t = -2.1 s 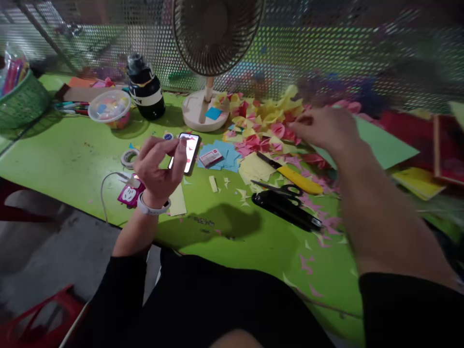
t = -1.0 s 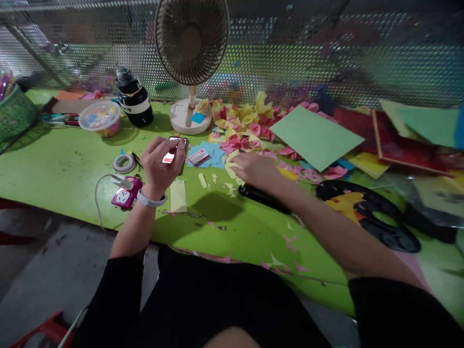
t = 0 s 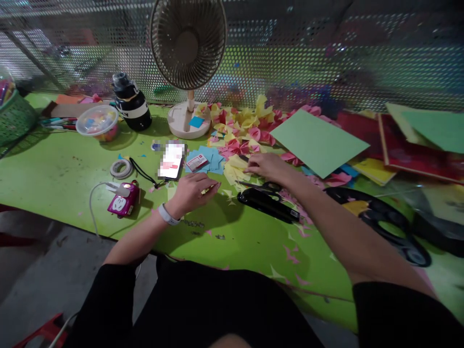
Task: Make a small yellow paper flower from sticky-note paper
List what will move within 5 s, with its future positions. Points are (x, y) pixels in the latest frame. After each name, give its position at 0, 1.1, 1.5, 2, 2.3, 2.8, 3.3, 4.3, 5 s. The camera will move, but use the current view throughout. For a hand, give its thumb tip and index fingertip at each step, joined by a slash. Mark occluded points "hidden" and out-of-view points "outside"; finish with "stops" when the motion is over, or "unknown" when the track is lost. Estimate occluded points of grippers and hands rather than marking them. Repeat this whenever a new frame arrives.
yellow sticky note: (239, 164) (225, 189) (225, 191) (226, 191) (227, 188) (229, 191) (230, 190) (235, 196) (217, 216)
left hand: (218, 187)/(219, 188) (231, 197)/(231, 186) (230, 196)/(232, 185) (231, 196)/(231, 187) (229, 192)/(229, 184) (231, 197)/(231, 186) (230, 196)/(227, 180) (186, 177)/(182, 157) (201, 189)/(199, 186)
right hand: (244, 170)/(251, 172) (238, 193)/(239, 193) (237, 194)/(239, 193) (237, 194)/(238, 194) (240, 190)/(246, 189) (239, 191)/(248, 199) (233, 199)/(235, 202) (246, 210)/(248, 215) (229, 225)/(233, 230)

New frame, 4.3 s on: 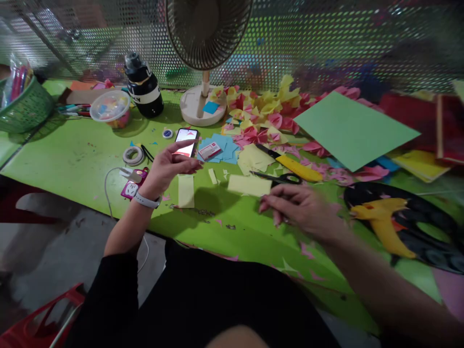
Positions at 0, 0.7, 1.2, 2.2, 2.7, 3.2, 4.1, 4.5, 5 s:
black scissors: (280, 179) (280, 179) (280, 179) (308, 176) (252, 188) (256, 193) stops
yellow sticky note: (249, 186) (227, 206) stops
small yellow paper strip: (212, 176) (213, 177) (215, 175) (213, 159) (218, 163) (221, 166) (226, 173) stops
left hand: (198, 163)/(195, 143) (211, 178)/(210, 175) (213, 175)/(213, 172) (218, 164)/(216, 165) (216, 164)/(216, 167) (220, 168)/(220, 171) (225, 175)/(226, 178) stops
right hand: (262, 199)/(263, 205) (241, 214)/(245, 220) (298, 181)/(297, 179) (322, 187)/(321, 183) (261, 212)/(267, 206) (260, 217)/(266, 209) (258, 216)/(263, 210) stops

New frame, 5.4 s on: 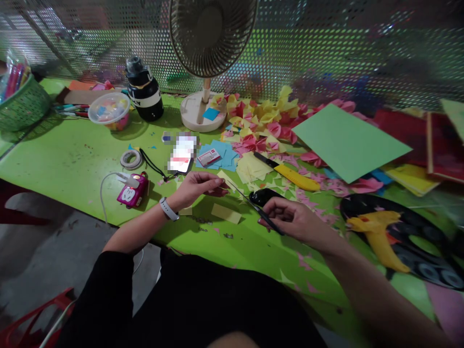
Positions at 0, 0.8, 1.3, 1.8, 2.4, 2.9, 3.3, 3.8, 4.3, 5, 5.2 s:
black scissors: (259, 212) (259, 212) (259, 214) (258, 215) (257, 216) (255, 217) (252, 217) (251, 214) (246, 212) (300, 187) (301, 186)
small yellow paper strip: (226, 181) (226, 183) (228, 186) (228, 187) (229, 189) (229, 192) (230, 194) (229, 192) (226, 193) (219, 177) (220, 175)
thin yellow paper strip: hidden hidden hidden hidden hidden hidden hidden (233, 188) (230, 190) (285, 171) (285, 173)
left hand: (223, 182)/(225, 184) (225, 184)/(222, 189) (226, 189)/(225, 193) (226, 191)/(225, 194) (227, 193)/(227, 197) (229, 195)/(227, 199) (229, 197)/(228, 200) (221, 182)/(234, 181) (213, 172)/(236, 183) (217, 178)/(222, 174) (217, 179)/(223, 173)
right hand: (258, 226)/(264, 220) (257, 227)/(263, 222) (255, 228)/(261, 224) (255, 228)/(263, 226) (253, 228)/(262, 227) (252, 230)/(263, 227) (249, 231)/(259, 227) (248, 223)/(256, 223) (243, 224)/(254, 224) (296, 191)/(308, 194) (302, 195)/(312, 196)

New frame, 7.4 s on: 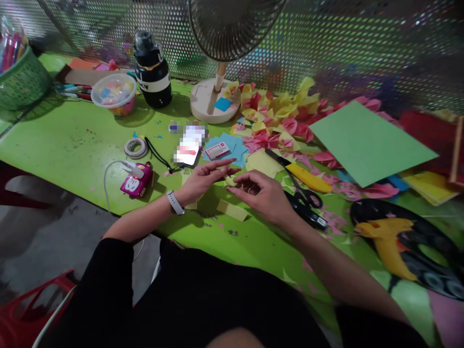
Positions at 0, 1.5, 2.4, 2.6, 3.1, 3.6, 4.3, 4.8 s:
small yellow paper strip: (232, 169) (233, 179) (236, 166) (234, 164) (237, 168) (237, 174) (240, 177) (240, 180)
thin yellow paper strip: (233, 182) (243, 179) (238, 178) (234, 177) (236, 177) hidden hidden hidden
left hand: (229, 170)/(236, 161) (232, 178)/(229, 185) (230, 173)/(230, 175) (229, 171)/(229, 172) (233, 180)/(232, 174) (233, 182)/(234, 177) (235, 183)/(229, 183) (235, 185)/(230, 185)
right hand: (229, 190)/(234, 187) (247, 183)/(241, 180) (238, 183)/(233, 184) (238, 180)/(232, 179) (239, 182)/(232, 182) (238, 186)/(230, 186) (233, 190)/(225, 187) (231, 194)/(225, 192)

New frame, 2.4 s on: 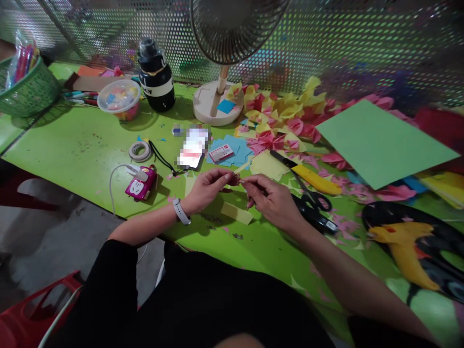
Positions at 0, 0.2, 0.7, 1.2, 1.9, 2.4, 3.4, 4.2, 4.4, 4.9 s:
small yellow paper strip: (240, 169) (238, 167) (242, 171) (242, 177) (245, 180) (244, 183) (242, 178) (231, 163) (235, 167) (236, 198)
thin yellow paper strip: (242, 181) (239, 179) (240, 180) hidden hidden hidden hidden (239, 193) (259, 176) (240, 197)
left hand: (234, 176)/(234, 177) (233, 173)/(233, 175) (237, 183)/(236, 176) (237, 185)/(238, 180) (239, 186)/(233, 186) (239, 188)/(234, 188) (238, 188)/(232, 186) (227, 171)/(220, 175) (228, 172)/(222, 175) (237, 200)/(234, 200)
right hand: (242, 186)/(237, 186) (242, 183)/(236, 182) (243, 185)/(237, 185) (242, 189)/(234, 189) (237, 193)/(230, 190) (236, 197)/(229, 195) (236, 192)/(227, 194) (242, 196)/(233, 195) (261, 184)/(249, 173) (241, 206)/(237, 203)

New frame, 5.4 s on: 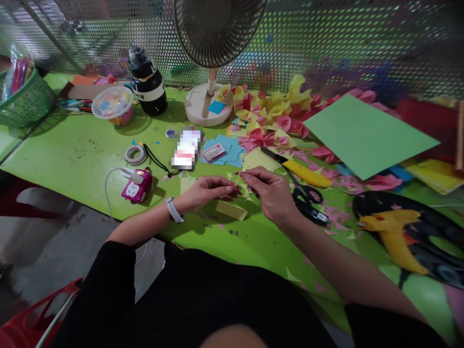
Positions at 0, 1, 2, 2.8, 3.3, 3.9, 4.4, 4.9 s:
small yellow paper strip: (236, 189) (233, 170) (231, 174) (232, 174) (231, 178) (231, 178) (233, 174) (230, 174)
thin yellow paper strip: (237, 175) (234, 181) (232, 185) hidden hidden hidden hidden hidden
left hand: (235, 191)/(237, 189) (226, 181)/(229, 181) (229, 188)/(227, 186) (230, 187)/(226, 186) (230, 190)/(229, 187) (229, 187)/(227, 185) (228, 184)/(222, 184) (228, 183)/(224, 180)
right hand: (240, 178)/(240, 176) (237, 185)/(233, 184) (235, 187)/(232, 190) (235, 189)/(227, 189) (235, 189)/(230, 192) (234, 190)/(226, 190) (231, 189)/(222, 188) (231, 190)/(223, 186)

